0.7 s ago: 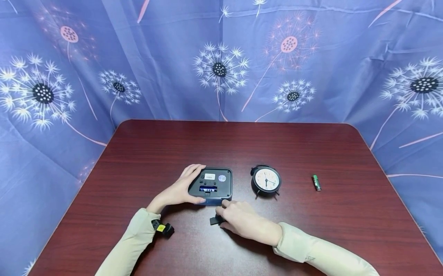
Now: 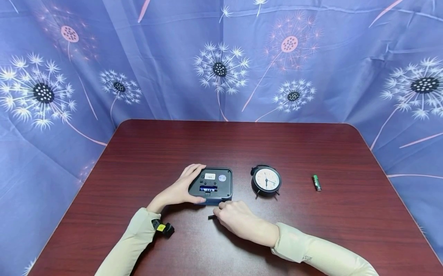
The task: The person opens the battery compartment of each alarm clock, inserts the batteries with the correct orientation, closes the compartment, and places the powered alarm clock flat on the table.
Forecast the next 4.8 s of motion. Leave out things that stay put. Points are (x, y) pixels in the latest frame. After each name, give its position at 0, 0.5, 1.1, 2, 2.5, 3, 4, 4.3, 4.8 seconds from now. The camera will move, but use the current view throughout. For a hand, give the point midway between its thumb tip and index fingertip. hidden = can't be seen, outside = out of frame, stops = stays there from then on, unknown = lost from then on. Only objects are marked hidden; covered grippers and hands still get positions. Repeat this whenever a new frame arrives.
black battery cover: (213, 217) (213, 215) (213, 208) (211, 195) (210, 194) (206, 189) stops
right hand: (222, 217) (223, 215) (221, 210) (217, 197) (217, 194) (213, 192) stops

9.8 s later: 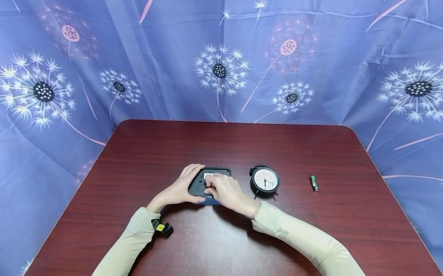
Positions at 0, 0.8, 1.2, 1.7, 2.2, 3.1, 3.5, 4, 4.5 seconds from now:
left hand: (207, 183) (207, 183) (207, 183) (196, 183) (196, 184) (196, 183) (196, 183) (196, 181) (195, 176)
right hand: (210, 191) (218, 184) (227, 185) (227, 183) (228, 184) (228, 183) (228, 183) (228, 181) (227, 179)

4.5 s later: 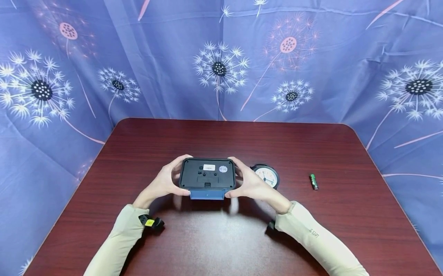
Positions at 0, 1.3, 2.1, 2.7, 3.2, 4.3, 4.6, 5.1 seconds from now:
blue rectangular alarm clock: (208, 178) (204, 169) (213, 166) (212, 171) (207, 178) (201, 175) (201, 173) (200, 169)
black battery cover: (208, 181) (202, 168) hidden hidden hidden hidden hidden hidden
left hand: (194, 175) (189, 164) (200, 170) (199, 166) (204, 159) (199, 158) (196, 155) (195, 154)
right hand: (227, 178) (218, 174) (217, 172) (215, 176) (211, 179) (211, 180) (210, 182) (213, 179)

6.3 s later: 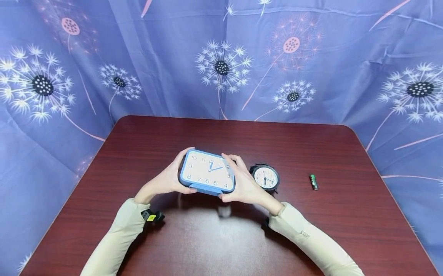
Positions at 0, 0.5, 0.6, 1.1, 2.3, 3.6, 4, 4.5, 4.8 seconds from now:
blue rectangular alarm clock: (207, 172) (207, 173) (207, 173) (207, 175) (206, 179) stops
left hand: (197, 169) (197, 171) (197, 171) (198, 172) (198, 177) (197, 181) (198, 180) (209, 167) (217, 166)

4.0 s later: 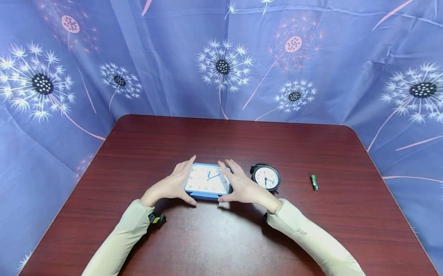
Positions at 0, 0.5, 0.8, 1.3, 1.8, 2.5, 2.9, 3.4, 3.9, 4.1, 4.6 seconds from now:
left hand: (199, 180) (210, 167) (217, 166) (228, 169) (248, 174) (258, 177) (262, 180) stops
right hand: (221, 180) (243, 172) (253, 174) (258, 173) (262, 178) (268, 180) (270, 179) (270, 178) (270, 179) stops

